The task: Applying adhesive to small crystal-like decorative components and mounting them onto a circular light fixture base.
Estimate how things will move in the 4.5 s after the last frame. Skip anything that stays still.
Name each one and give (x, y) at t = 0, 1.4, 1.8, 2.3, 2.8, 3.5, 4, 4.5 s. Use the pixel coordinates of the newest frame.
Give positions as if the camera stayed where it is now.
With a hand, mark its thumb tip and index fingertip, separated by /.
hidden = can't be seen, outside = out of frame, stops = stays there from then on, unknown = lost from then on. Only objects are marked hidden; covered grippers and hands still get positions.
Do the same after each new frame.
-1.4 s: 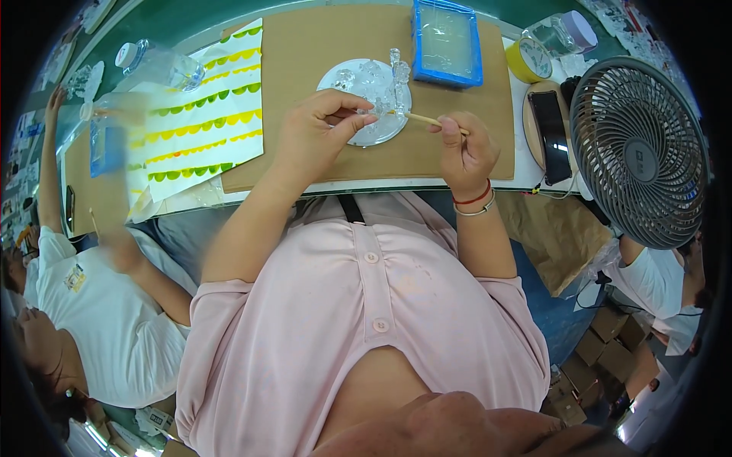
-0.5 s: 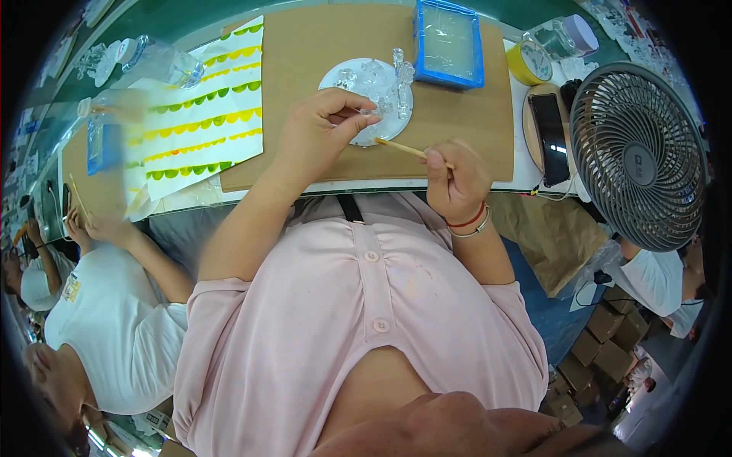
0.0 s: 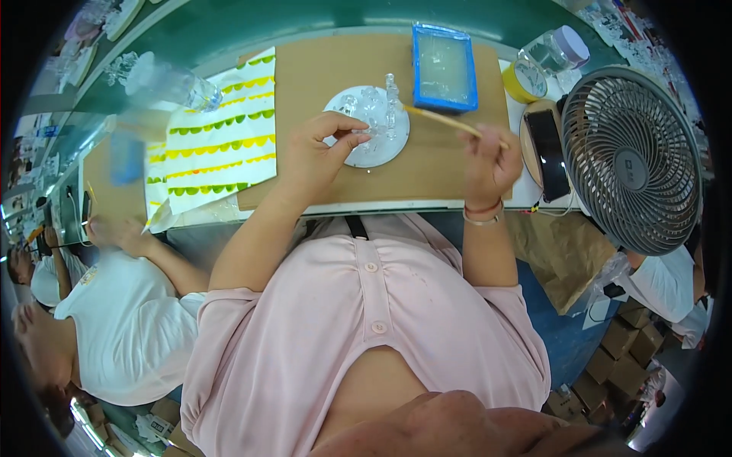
wooden glue brush: (453, 123) (463, 116) (459, 109) (455, 100) (449, 108) (475, 122) (467, 121) (468, 128)
round white base with crystal ornaments: (368, 125) outside stops
left hand: (365, 137)/(363, 126) (333, 185)/(341, 176) (286, 178)/(278, 147) (280, 179)/(271, 151) (273, 180)/(273, 155) (274, 185)/(275, 179) (269, 184)/(273, 179) (272, 178)/(270, 172)
right hand: (483, 134)/(477, 131) (424, 169)/(446, 143) (419, 160)/(442, 127) (413, 170)/(441, 137) (414, 178)/(439, 139) (431, 180)/(456, 150) (428, 179)/(450, 149) (433, 182)/(451, 158)

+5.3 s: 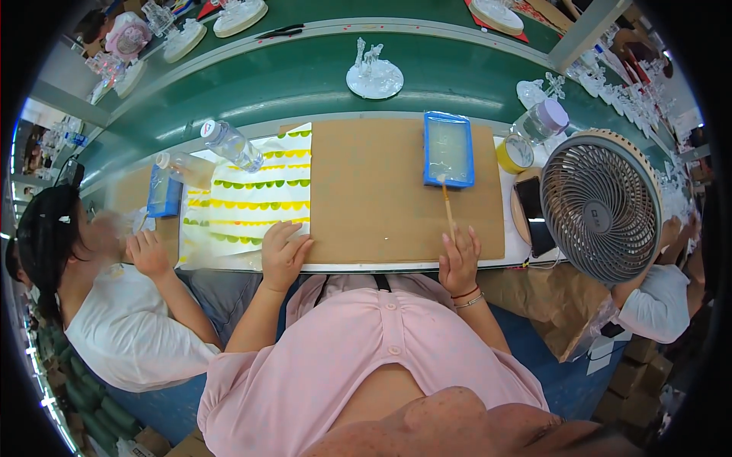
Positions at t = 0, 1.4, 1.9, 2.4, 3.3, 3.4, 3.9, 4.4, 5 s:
wooden glue brush: (447, 207) (458, 208) (458, 201) (462, 203) (471, 197) (475, 198) (477, 195) (473, 201) (447, 196)
right hand: (442, 253)/(446, 235) (455, 253)/(455, 235) (454, 249)/(455, 231) (455, 246)/(460, 228) (456, 239)/(468, 220) (457, 240)/(469, 222) (458, 240)/(469, 221) (455, 244)/(465, 227) (439, 243)/(448, 223)

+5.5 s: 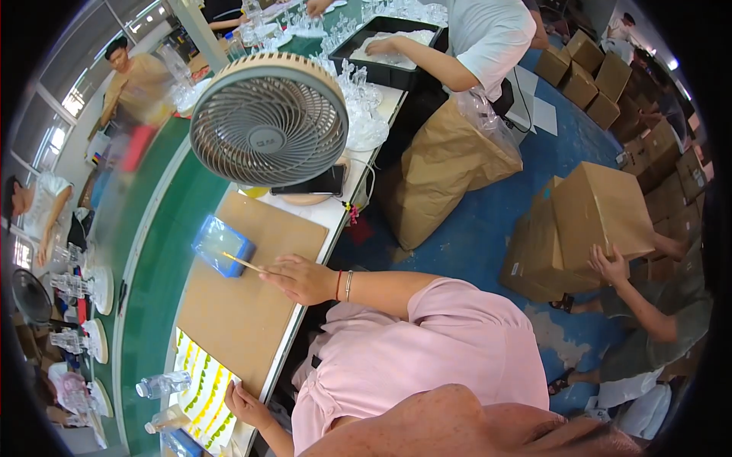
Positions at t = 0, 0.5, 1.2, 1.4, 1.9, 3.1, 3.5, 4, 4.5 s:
wooden glue brush: (245, 264) (240, 268) (246, 254) (244, 255) (245, 256) (269, 227) (267, 225) (278, 216) (264, 235)
left hand: (238, 387)/(237, 384) (238, 383)/(236, 382) (239, 381)/(238, 381) (238, 381)/(235, 379) (239, 388)/(232, 383) (258, 381)/(250, 376) (258, 385)/(253, 385) (232, 409)/(225, 390) outside
right hand: (285, 288)/(263, 275) (283, 288)/(262, 274) (285, 285)/(264, 268) (284, 287)/(264, 269) (284, 290)/(264, 266) (304, 270)/(285, 243) (304, 263)/(284, 238) (307, 255)/(292, 231) (296, 269)/(280, 246)

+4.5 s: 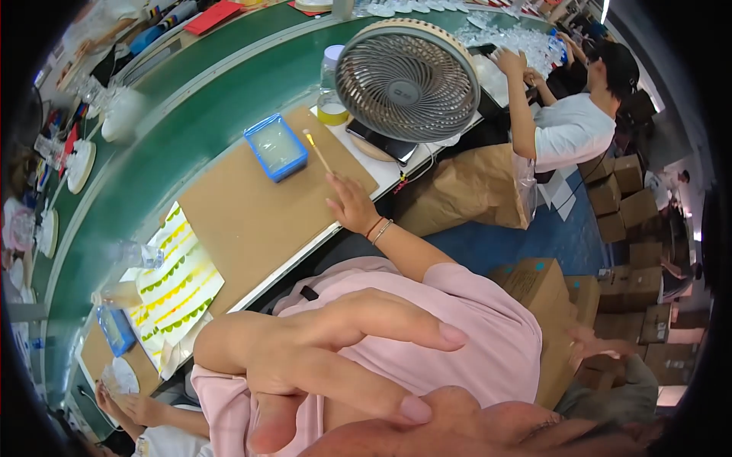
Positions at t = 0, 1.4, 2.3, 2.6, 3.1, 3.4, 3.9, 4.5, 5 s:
wooden glue brush: (320, 157) (298, 177) (318, 172) (289, 192) (280, 199) (293, 189) (314, 187) (331, 163) (262, 221)
left hand: (258, 450)/(400, 422) (313, 243)/(309, 221) (329, 214)/(317, 197) (305, 205)/(311, 196) (289, 222)/(294, 215) (284, 233)/(273, 222) (295, 240)/(288, 241) (162, 391)/(161, 397) (140, 382)/(140, 385)
right hand: (329, 201)/(330, 173) (318, 217)/(312, 194) (347, 205)/(334, 189) (326, 220)/(312, 209) (298, 231)/(294, 224) (296, 222)/(297, 222) (307, 218)/(309, 216) (329, 198)/(329, 196) (254, 265)/(257, 264)

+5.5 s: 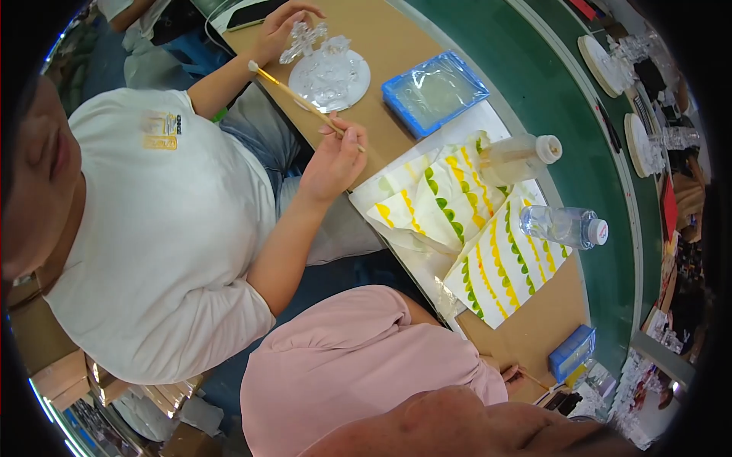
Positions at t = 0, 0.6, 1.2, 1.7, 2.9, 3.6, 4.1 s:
wooden glue brush: (534, 379) (526, 387) (522, 381) (528, 377) (510, 373) (511, 380) (515, 382)
left hand: (339, 126)/(327, 123) (431, 138)/(414, 150) (479, 332)/(480, 329) (496, 369)/(505, 366) (488, 358)/(494, 354) (492, 366)/(495, 362) (494, 368)/(499, 363)
right hand: (415, 231)/(397, 220) (503, 357)/(497, 352) (506, 364)/(507, 363) (508, 362)/(511, 358) (493, 364)/(494, 362) (497, 364)/(498, 364) (499, 366)/(499, 363)

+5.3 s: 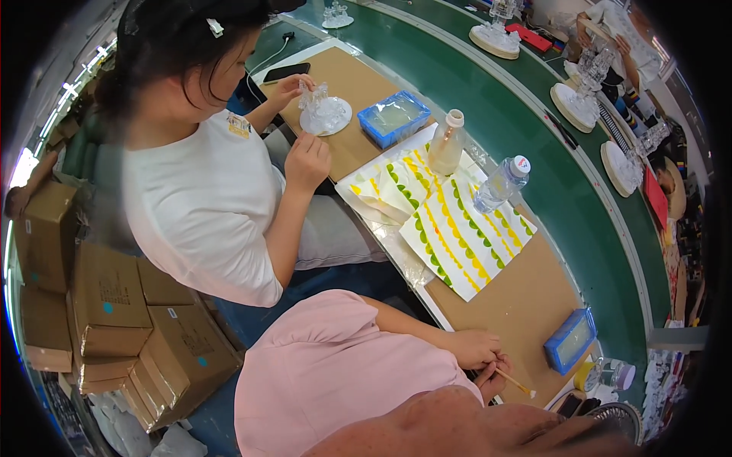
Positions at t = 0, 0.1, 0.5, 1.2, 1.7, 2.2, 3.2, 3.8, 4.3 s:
wooden glue brush: (511, 380) (511, 377) (506, 375) (513, 365) (524, 367) stops
left hand: (485, 366)/(486, 362) (484, 366)/(486, 360) (481, 363)/(484, 358) (483, 358)/(487, 352) (478, 324)/(482, 321) (375, 144)/(377, 142) (488, 346)/(498, 347) (484, 340)/(500, 342) (475, 329)/(501, 332)

